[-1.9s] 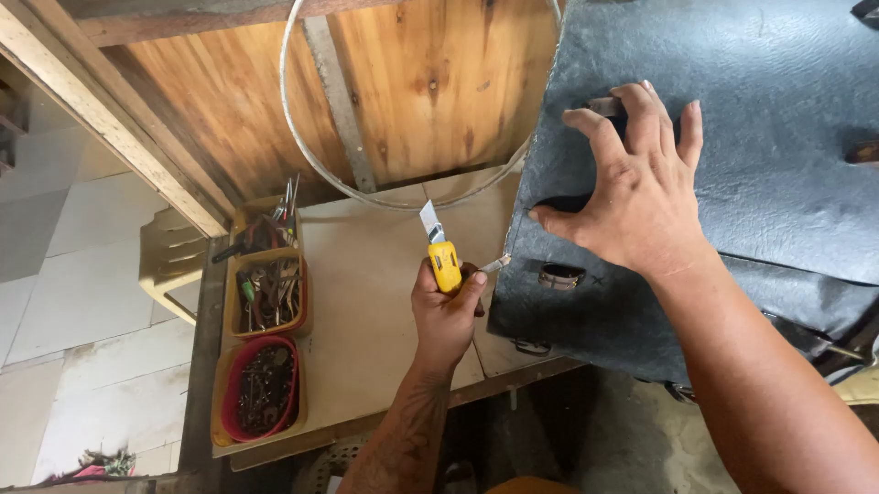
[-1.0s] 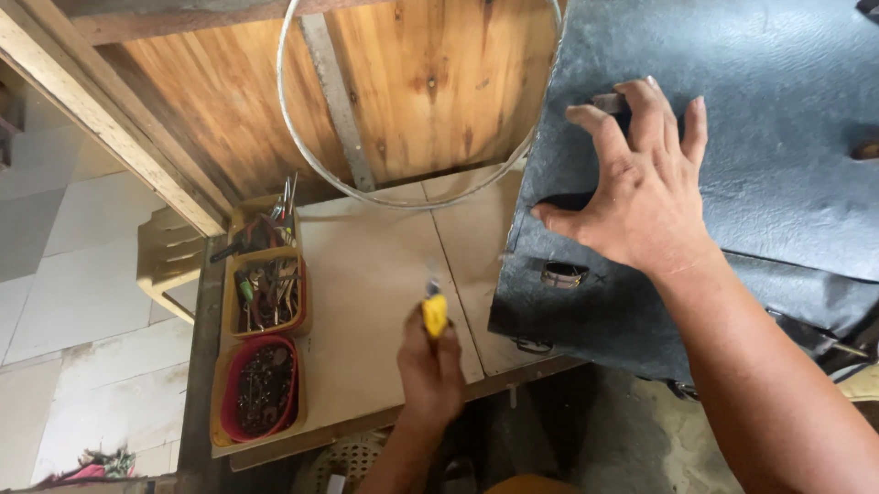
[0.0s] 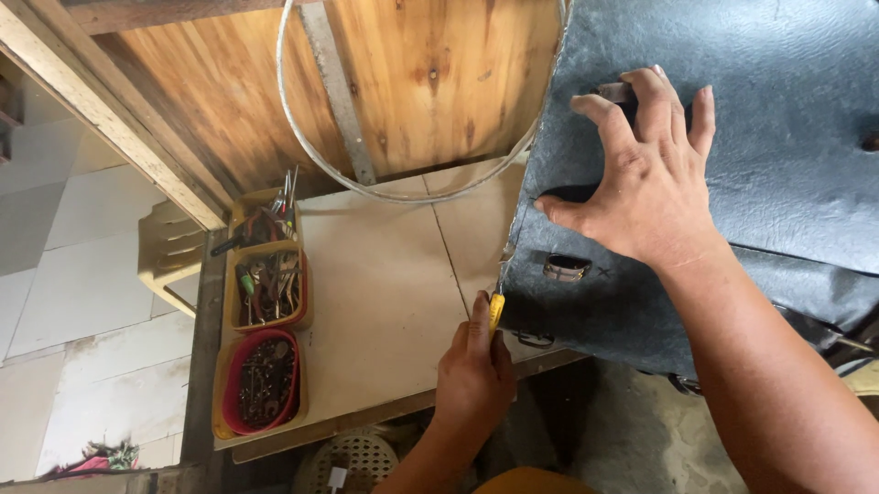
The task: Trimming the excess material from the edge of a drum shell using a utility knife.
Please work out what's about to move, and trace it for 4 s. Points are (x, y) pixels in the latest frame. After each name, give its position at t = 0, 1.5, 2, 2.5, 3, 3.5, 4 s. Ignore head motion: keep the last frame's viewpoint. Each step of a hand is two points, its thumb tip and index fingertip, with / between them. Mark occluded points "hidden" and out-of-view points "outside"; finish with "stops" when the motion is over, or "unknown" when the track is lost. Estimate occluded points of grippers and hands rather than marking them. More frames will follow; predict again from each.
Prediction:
yellow utility knife: (496, 306) (465, 324) (483, 300) (502, 340) (497, 270) (504, 238) (496, 229)
dark gray drum shell: (718, 178) (718, 178) (744, 173) (756, 188) (720, 183) (738, 178) (722, 156)
long gray strip of drum wrap: hidden hidden hidden hidden (644, 100) (644, 100) (585, 57)
left hand: (500, 341)/(481, 294) (475, 328)/(464, 306) (505, 307)/(495, 312) (529, 348)/(511, 364) (522, 288)/(505, 272) (529, 255)/(513, 248) (503, 272)/(485, 224)
right hand: (547, 215)/(581, 102) (543, 204)/(595, 85) (763, 362)/outside outside/(852, 382) outside/(867, 262) (844, 164)/outside (536, 87)/(556, 94)

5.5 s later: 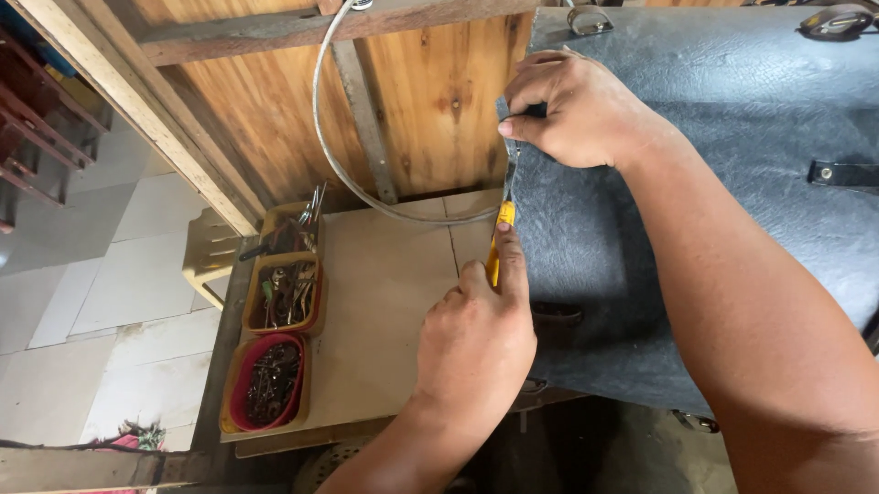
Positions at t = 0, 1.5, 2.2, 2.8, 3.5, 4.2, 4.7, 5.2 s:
yellow utility knife: (503, 228) (500, 284) (493, 318) (460, 267) (499, 217) (503, 229) (501, 244) (499, 262)
long gray strip of drum wrap: (505, 118) (494, 121) (479, 128) (492, 126) (485, 131) (494, 134) stops
left hand: (491, 299)/(503, 229) (494, 342)/(501, 293) (489, 369)/(496, 327) (463, 305)/(441, 266) (498, 277)/(487, 213) (510, 299)/(500, 230) (505, 315)/(502, 249) (496, 333)/(497, 267)
right hand: (504, 128)/(528, 131) (504, 126)/(539, 128) (505, 124)/(549, 126) (502, 123)/(522, 129) (491, 138)/(501, 141) (489, 137)/(499, 139) stops

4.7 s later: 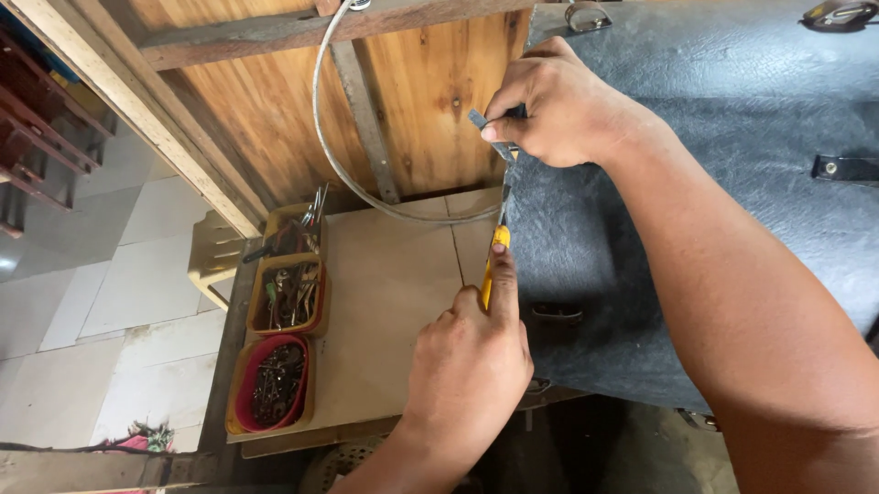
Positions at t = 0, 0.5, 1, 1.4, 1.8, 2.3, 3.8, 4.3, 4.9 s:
yellow utility knife: (499, 244) (498, 263) (496, 285) (496, 303) (493, 310) (441, 155) (418, 163) (412, 177) (419, 196)
long gray strip of drum wrap: (489, 133) (488, 131) (488, 131) (487, 130) (491, 127) (500, 125) (484, 168) (485, 175) (485, 193)
left hand: (504, 315)/(500, 250) (496, 334)/(496, 268) (487, 351)/(498, 301) (492, 374)/(499, 320) (499, 387)/(488, 323) (491, 172)/(475, 164) (480, 163)/(456, 167) (469, 173)/(450, 177) (467, 197)/(447, 194)
right hand: (488, 134)/(494, 135) (487, 135)/(494, 134) (485, 133)/(496, 131) (486, 133)/(495, 130) (490, 130)/(499, 127) (492, 122)/(509, 131) (534, 150)/(504, 116) stops

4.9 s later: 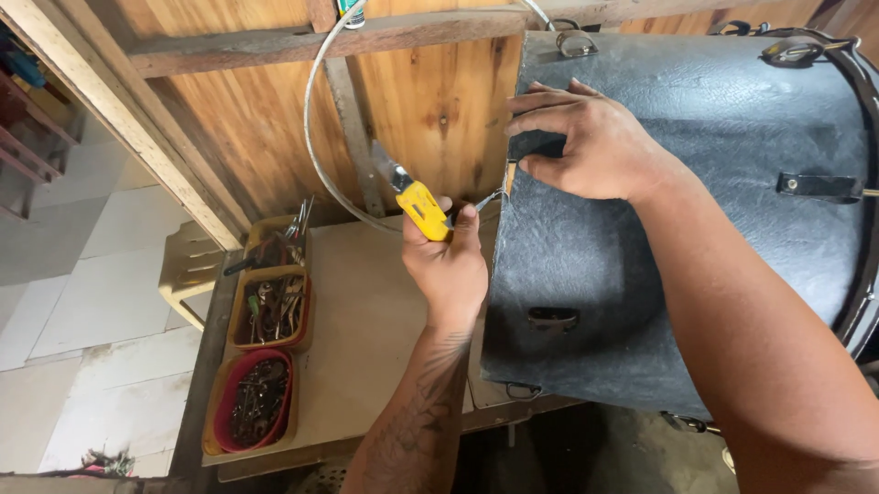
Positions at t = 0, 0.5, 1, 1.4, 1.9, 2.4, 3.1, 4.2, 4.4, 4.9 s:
yellow utility knife: (419, 206) (469, 140) (435, 147) (434, 153) (483, 156) (488, 144) (471, 192) (483, 157) (480, 160) (449, 186)
long gray strip of drum wrap: (482, 204) (502, 166) (517, 156) (487, 173) (506, 177) (504, 176) (488, 209) (506, 196) (505, 196) (490, 213)
left hand: (466, 208)/(447, 205) (521, 175)/(474, 156) (473, 173)/(454, 167) (484, 173)/(463, 171) (521, 179)/(498, 200) (496, 174)/(473, 195) (491, 217)/(494, 218) (505, 184)/(479, 213) (500, 183)/(481, 215) (479, 207)/(484, 200)
right hand: (531, 164)/(507, 133) (542, 157)/(509, 133) (544, 156)/(509, 135) (542, 150)/(512, 133) (543, 148)/(508, 133) (542, 148)/(509, 129) (532, 154)/(508, 131) (530, 164)/(510, 131) stops

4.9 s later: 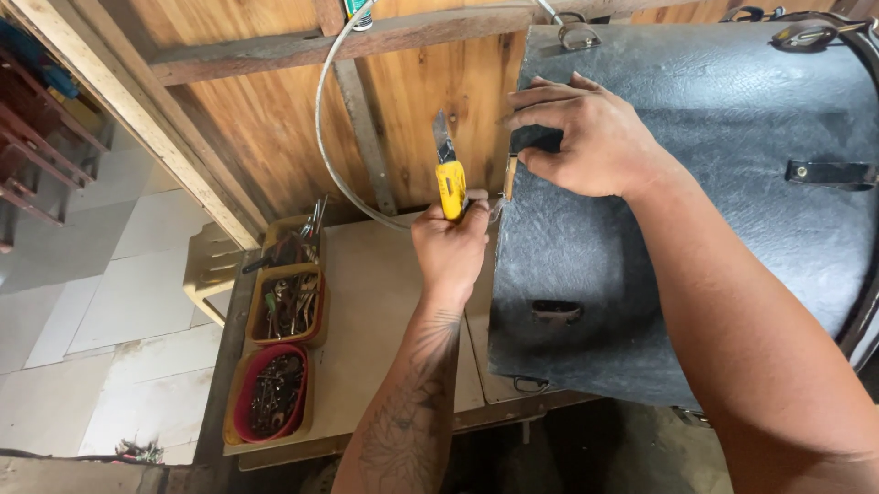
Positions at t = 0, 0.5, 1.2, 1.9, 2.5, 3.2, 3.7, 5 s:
yellow utility knife: (450, 182) (486, 180) (472, 181) (477, 175) (466, 188) (478, 199) (457, 190) (452, 236)
long gray strip of drum wrap: (492, 209) (505, 198) (498, 201) (500, 190) (500, 206) (503, 208) hidden (497, 235)
left hand: (480, 202)/(485, 195) (505, 192)/(498, 216) (501, 190)/(476, 229) (496, 196)/(486, 224) (498, 197)/(468, 235) (500, 204)/(494, 232) (480, 207)/(483, 239) (492, 248)/(486, 253)
right hand: (531, 155)/(508, 130) (532, 156)/(508, 130) (530, 157)/(507, 131) (530, 159)/(509, 130) (530, 159)/(508, 130) (530, 160)/(509, 130) (531, 160)/(510, 130) (514, 211)/(507, 130)

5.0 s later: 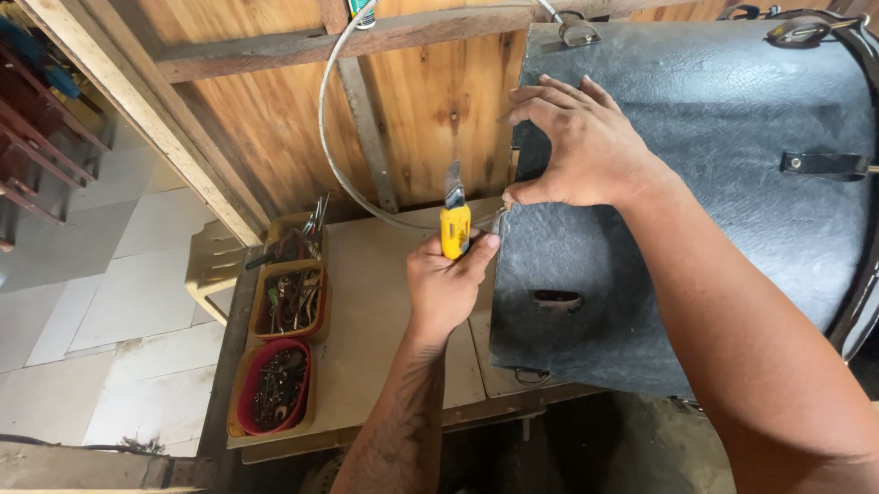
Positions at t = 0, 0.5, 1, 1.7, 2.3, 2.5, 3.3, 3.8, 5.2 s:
yellow utility knife: (455, 226) (452, 273) (429, 270) (477, 197) (474, 257) (470, 260) (473, 278) (416, 270) (413, 258)
long gray strip of drum wrap: (499, 225) (493, 253) (489, 257) (502, 249) (501, 252) (503, 261) (497, 261) (480, 273) (486, 275)
left hand: (494, 238)/(488, 243) (477, 286)/(472, 296) (452, 275)/(442, 286) (497, 216)/(475, 245) (499, 271)/(483, 279) (495, 268)/(483, 278) (497, 289)/(482, 312) (420, 283)/(427, 270) (441, 261)/(430, 238)
right hand: (515, 202)/(508, 123) (516, 201)/(509, 120) (517, 175)/(508, 121) (521, 171)/(507, 120) (520, 169)/(505, 122) (514, 185)/(507, 121) (504, 204)/(511, 119) (523, 170)/(522, 138) (530, 175)/(523, 146)

